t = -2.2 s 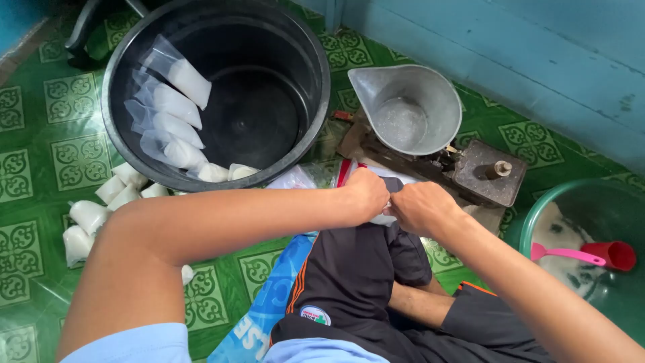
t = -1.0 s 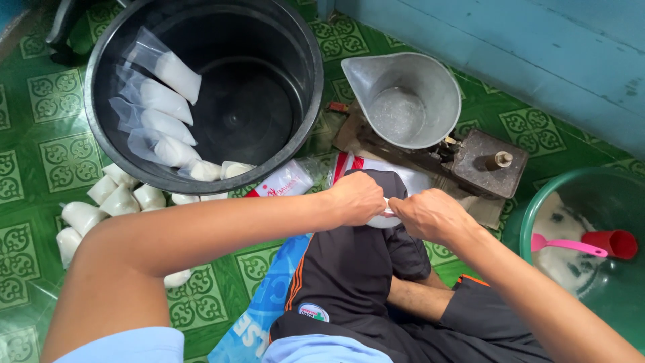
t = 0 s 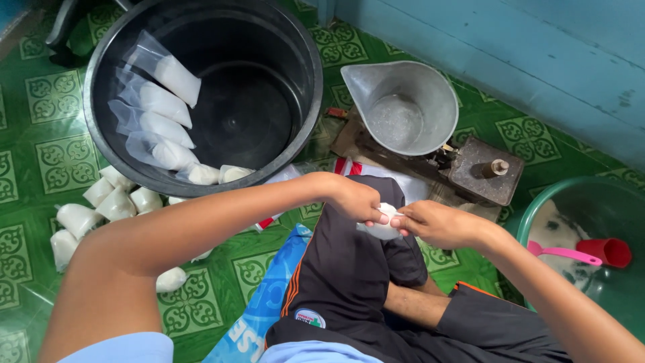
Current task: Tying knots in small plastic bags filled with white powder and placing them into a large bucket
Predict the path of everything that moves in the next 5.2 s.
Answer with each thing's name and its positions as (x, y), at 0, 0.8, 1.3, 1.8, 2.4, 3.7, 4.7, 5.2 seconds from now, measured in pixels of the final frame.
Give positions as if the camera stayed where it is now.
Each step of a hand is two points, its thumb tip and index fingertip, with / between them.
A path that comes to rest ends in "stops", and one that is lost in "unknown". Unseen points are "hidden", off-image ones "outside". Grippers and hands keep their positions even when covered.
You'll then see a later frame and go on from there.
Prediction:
small plastic bag of white powder: (382, 224) (382, 222) (381, 228) (383, 220) (421, 195) (529, 304) (435, 233) (438, 211)
left hand: (383, 219)/(361, 227) (382, 214)/(376, 225) (379, 226)/(375, 233) (399, 215)/(383, 212) (449, 188)/(441, 185) (514, 244)/(511, 242) (437, 205)/(427, 202) (442, 195)/(425, 201)
right hand: (394, 220)/(411, 238) (390, 207)/(403, 230) (393, 217)/(404, 236) (406, 220)/(404, 232) (443, 196)/(446, 191) (538, 235)/(527, 236) (478, 222)/(495, 225) (476, 205)/(478, 216)

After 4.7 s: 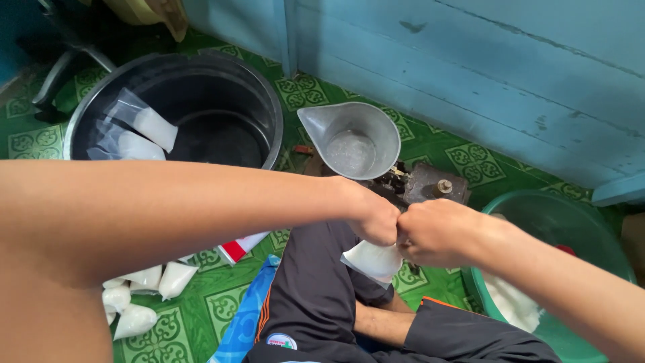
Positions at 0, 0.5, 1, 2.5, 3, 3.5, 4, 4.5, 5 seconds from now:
small plastic bag of white powder: (374, 261) (378, 241) (382, 218) (349, 225) (324, 219) stops
left hand: (378, 235)/(372, 233) (383, 227)/(370, 232) (385, 209)/(368, 209) (340, 223)/(319, 230) (321, 218)/(308, 230) (316, 211)/(320, 225) (320, 218)/(325, 218) (322, 216)/(316, 212) (325, 218)/(321, 212)
right hand: (406, 250)/(421, 253) (407, 234)/(409, 245) (390, 214)/(390, 228) (360, 225)/(370, 232) (336, 220)/(341, 233) (331, 216)/(333, 231) (330, 221)/(329, 219) (331, 214)/(337, 210) (331, 215)/(327, 211)

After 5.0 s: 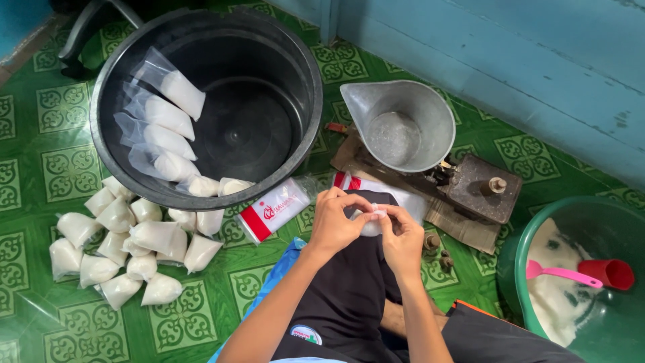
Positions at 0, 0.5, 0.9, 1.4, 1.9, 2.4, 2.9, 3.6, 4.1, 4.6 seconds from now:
left hand: (374, 218)/(370, 212) (373, 217)/(371, 201) (377, 216)/(372, 204) (375, 212)/(378, 210) (373, 211)/(368, 214) (366, 205)/(361, 209) (368, 224)/(367, 207) (364, 206)/(359, 221) (368, 212)/(361, 224) (364, 204)/(360, 220)
right hand: (380, 214)/(376, 210) (376, 214)/(375, 215) (383, 215)/(379, 216) (377, 209)/(377, 218) (377, 211)/(376, 217) (380, 220)/(376, 220) (371, 221)/(376, 224) (371, 222)/(379, 227) (380, 220)/(385, 227) (377, 221)/(378, 228)

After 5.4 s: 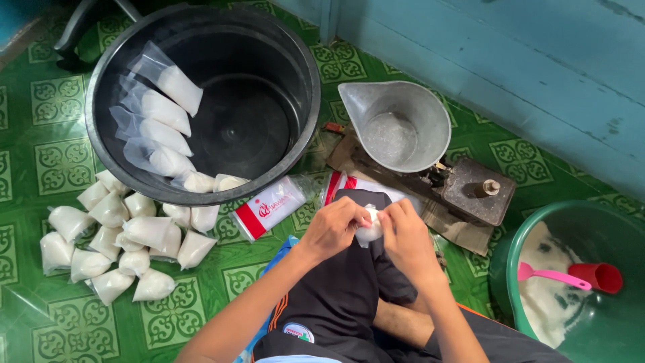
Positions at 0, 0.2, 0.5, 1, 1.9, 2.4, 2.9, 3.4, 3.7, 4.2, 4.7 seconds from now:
left hand: (368, 214)/(359, 225) (372, 214)/(361, 219) (372, 214)/(363, 212) (374, 219)/(367, 216) (370, 216)/(371, 213) (372, 217)/(368, 202) (371, 219)/(374, 203) (374, 221)/(371, 219) (374, 221)/(368, 220) (371, 215)/(365, 217) (362, 210)/(359, 209)
right hand: (378, 214)/(384, 220) (375, 209)/(376, 223) (377, 211)/(372, 220) (374, 215)/(373, 212) (372, 214)/(371, 208) (384, 213)/(375, 219) (377, 219)/(380, 221) stops

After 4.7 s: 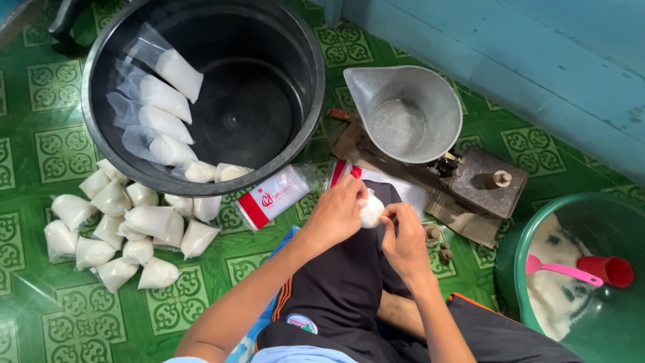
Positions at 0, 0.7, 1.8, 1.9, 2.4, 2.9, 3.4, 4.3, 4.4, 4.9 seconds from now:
small plastic bag of white powder: (371, 211) (374, 209) (407, 193) (420, 191) (463, 168) (433, 177) (308, 209) (97, 271) (83, 269) (109, 259)
left hand: (364, 203)/(362, 201) (368, 198)/(363, 206) (420, 219)/(404, 184) (436, 220)/(415, 180) (439, 237)/(422, 179) (432, 250)/(397, 174) (211, 297)/(186, 308) (201, 305)/(179, 337) (204, 304)/(182, 336) (211, 298)/(187, 329)
right hand: (381, 212)/(382, 217) (380, 206)/(376, 212) (393, 210)/(371, 214) (405, 210)/(379, 210) (484, 191)/(473, 179) (440, 210)/(449, 139) (316, 229)/(295, 193) (110, 290)/(99, 258) (99, 284)/(78, 259) (130, 290)/(101, 281)

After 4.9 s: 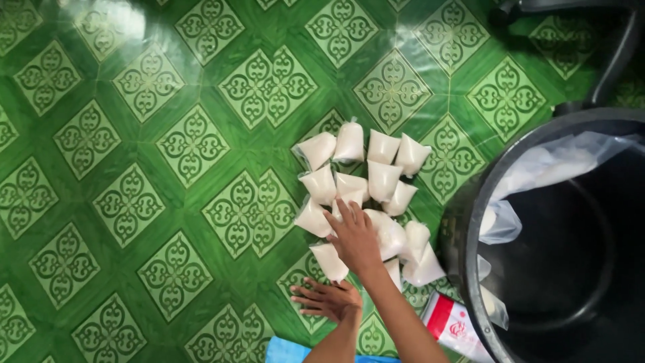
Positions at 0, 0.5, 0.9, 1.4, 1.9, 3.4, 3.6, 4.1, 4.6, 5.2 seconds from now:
small plastic bag of white powder: (493, 307) (493, 307) (493, 307) (470, 290) (478, 303) outside outside outside outside outside
left hand: (337, 282)/(304, 281) (331, 276)/(300, 276) (323, 273)/(296, 272) (317, 271)/(291, 271) (317, 272)/(289, 272) outside outside outside outside outside
right hand: (331, 238)/(327, 211) (364, 273)/(363, 240) (522, 299)/(534, 272) (476, 313)/(494, 324) (503, 326)/(504, 332) outside outside outside outside outside

